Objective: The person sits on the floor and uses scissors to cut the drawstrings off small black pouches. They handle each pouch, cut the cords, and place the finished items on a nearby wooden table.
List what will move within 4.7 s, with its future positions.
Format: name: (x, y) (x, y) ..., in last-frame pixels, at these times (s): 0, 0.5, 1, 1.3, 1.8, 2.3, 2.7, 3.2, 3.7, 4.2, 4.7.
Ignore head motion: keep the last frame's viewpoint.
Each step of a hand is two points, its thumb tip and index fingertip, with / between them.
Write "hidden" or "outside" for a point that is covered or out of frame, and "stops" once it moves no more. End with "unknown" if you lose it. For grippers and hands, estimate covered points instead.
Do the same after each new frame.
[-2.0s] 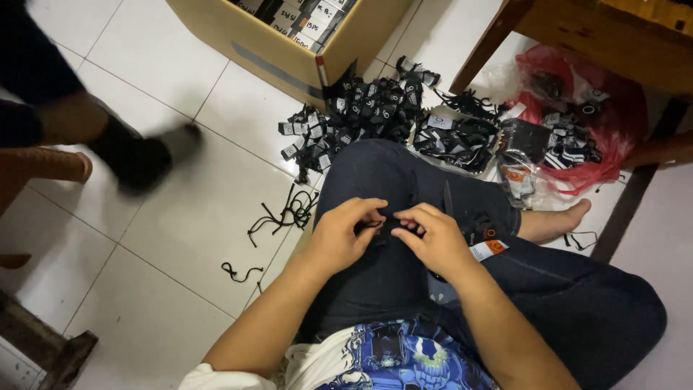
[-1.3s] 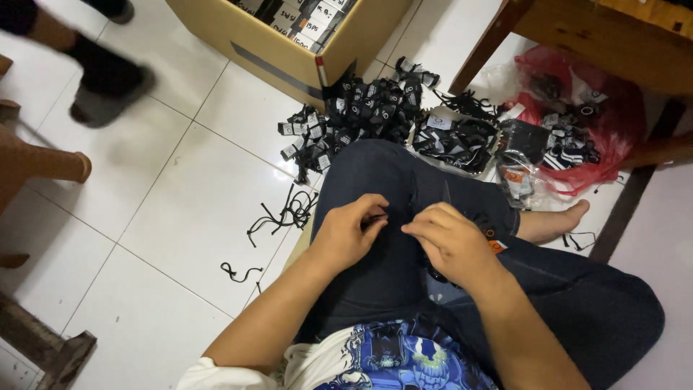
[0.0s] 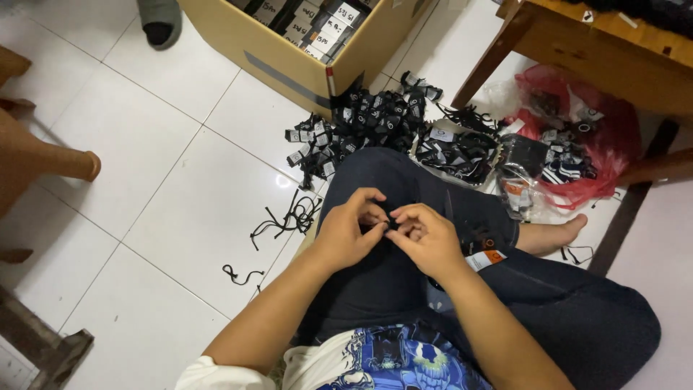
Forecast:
black tag bundle with orange logo and cord: (389, 229) (387, 228) (382, 227) (381, 227) (382, 229) (380, 226) (380, 228) (379, 227) (377, 226) (374, 226) (370, 227)
left hand: (382, 227)/(380, 202) (378, 218)/(378, 196) (375, 216)/(376, 189) (373, 218)/(381, 181) (374, 238)/(390, 180) (376, 232)/(371, 234) (376, 230)/(376, 226) (375, 233)/(374, 227) (368, 228)/(371, 227) (364, 228)/(357, 231) (360, 224)/(347, 230)
right hand: (391, 234)/(399, 224) (386, 232)/(394, 220) (385, 219)/(385, 221) (388, 218)/(383, 220) (389, 218)/(386, 223) (388, 226)/(387, 231) (388, 225)/(384, 232) (385, 233)/(380, 226) (384, 231)/(388, 223) (384, 231)/(379, 223) (383, 232)/(379, 230)

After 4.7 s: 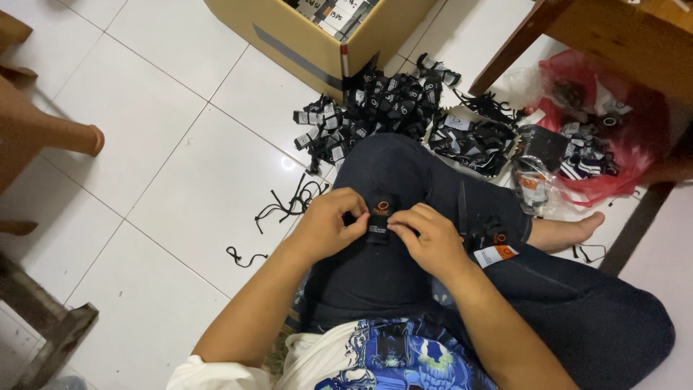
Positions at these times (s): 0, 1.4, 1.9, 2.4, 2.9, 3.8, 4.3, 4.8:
left hand: (369, 215)/(356, 221) (381, 199)/(382, 194) (367, 219)/(375, 212) (361, 217)/(375, 217) (355, 219)/(375, 216) (391, 229)/(390, 233) (380, 222)/(392, 213) (385, 224)/(389, 221)
right hand: (393, 224)/(389, 222) (383, 230)/(387, 211) (390, 221)/(385, 213) (395, 226)/(391, 225) (407, 229)/(388, 227) (409, 233)/(392, 234) (406, 233)/(401, 228) (402, 212)/(398, 206)

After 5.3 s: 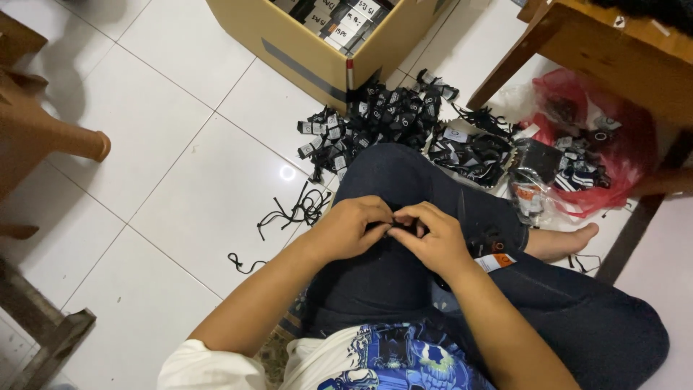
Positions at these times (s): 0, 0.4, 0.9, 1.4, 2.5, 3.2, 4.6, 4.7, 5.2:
left hand: (386, 228)/(392, 227) (386, 226)/(391, 225) (385, 223)/(389, 208) (385, 221)/(386, 202) (386, 220)/(388, 196) (380, 223)/(392, 186) (377, 220)/(371, 221) (375, 220)/(369, 219) (370, 223)/(365, 223)
right hand: (393, 231)/(396, 213) (410, 228)/(409, 205) (389, 229)/(390, 227) (390, 225)/(393, 217) (392, 226)/(393, 223) (393, 219)/(389, 216) (401, 226)/(402, 220) (402, 225)/(403, 219) (407, 225)/(407, 221)

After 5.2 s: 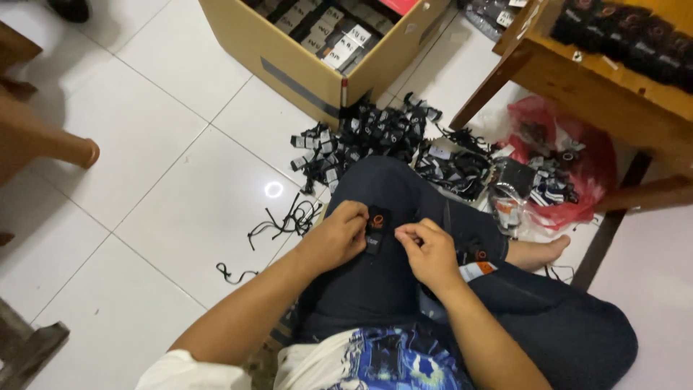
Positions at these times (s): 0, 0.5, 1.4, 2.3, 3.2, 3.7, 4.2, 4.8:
black tag bundle with orange logo and cord: (375, 231) (382, 227) (480, 237) outside outside stops
loose stack of black tags with orange logos: (474, 260) (474, 260) (474, 260) (474, 260) (474, 260) (501, 268) (503, 254) (494, 253)
left hand: (363, 233)/(358, 233) (365, 238)/(366, 226) (437, 231)/(446, 212) (443, 217)/(449, 198) (436, 192)/(442, 177) (454, 188)/(464, 178) (460, 193)/(472, 183) (457, 198)/(470, 188)
right hand: (397, 237)/(398, 233) (388, 237)/(394, 231) (449, 258)/(454, 248) outside (520, 264)/(530, 248) (484, 285)/(484, 255) (481, 263)/(482, 261) (463, 262)/(467, 234)

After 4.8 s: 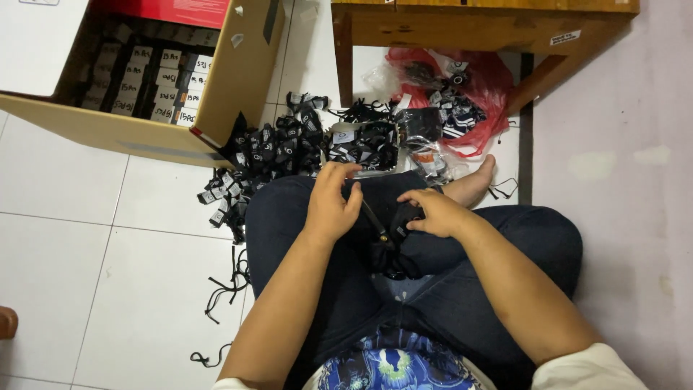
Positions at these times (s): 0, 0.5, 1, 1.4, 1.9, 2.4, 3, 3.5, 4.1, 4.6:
loose stack of black tags with orange logos: (406, 220) (408, 215) (410, 229) (393, 230) (393, 224) (384, 225) (366, 225) (370, 220) (378, 215) (387, 219)
left hand: (357, 185)/(362, 170) (382, 201)/(384, 181) (414, 214)/(422, 205) (395, 214)/(393, 198) (375, 202)/(378, 192) (366, 194)/(369, 190) (369, 205)/(365, 192) (367, 200)/(359, 185) (381, 208)/(384, 200) (395, 219)/(391, 212)
right hand: (409, 227)/(402, 200) (411, 226)/(409, 216) (413, 233)/(405, 193) (385, 271)/(390, 189) (385, 266)/(397, 192) (385, 243)/(383, 223) (369, 247)/(364, 237) (378, 233)/(376, 224) (390, 226)/(404, 210) (401, 213)/(405, 204)

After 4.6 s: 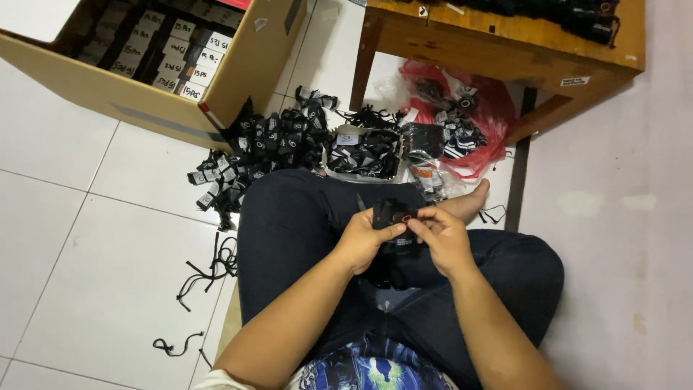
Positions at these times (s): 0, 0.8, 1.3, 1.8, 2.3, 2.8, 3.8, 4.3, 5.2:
left hand: (404, 227)/(400, 219) (399, 222)/(393, 211) (391, 216)/(394, 207) (398, 217)/(395, 208) (400, 222)/(394, 210) (402, 222)/(393, 210) (392, 211)/(391, 205) (399, 220)/(393, 209) (399, 226)/(394, 213)
right hand: (409, 222)/(413, 214) (408, 215)/(410, 213) (420, 208)/(420, 207) (413, 210)/(410, 205) (411, 211)/(408, 209) (411, 209)/(407, 209) (419, 206)/(417, 202) (409, 210)/(408, 209) (409, 217)/(407, 209)

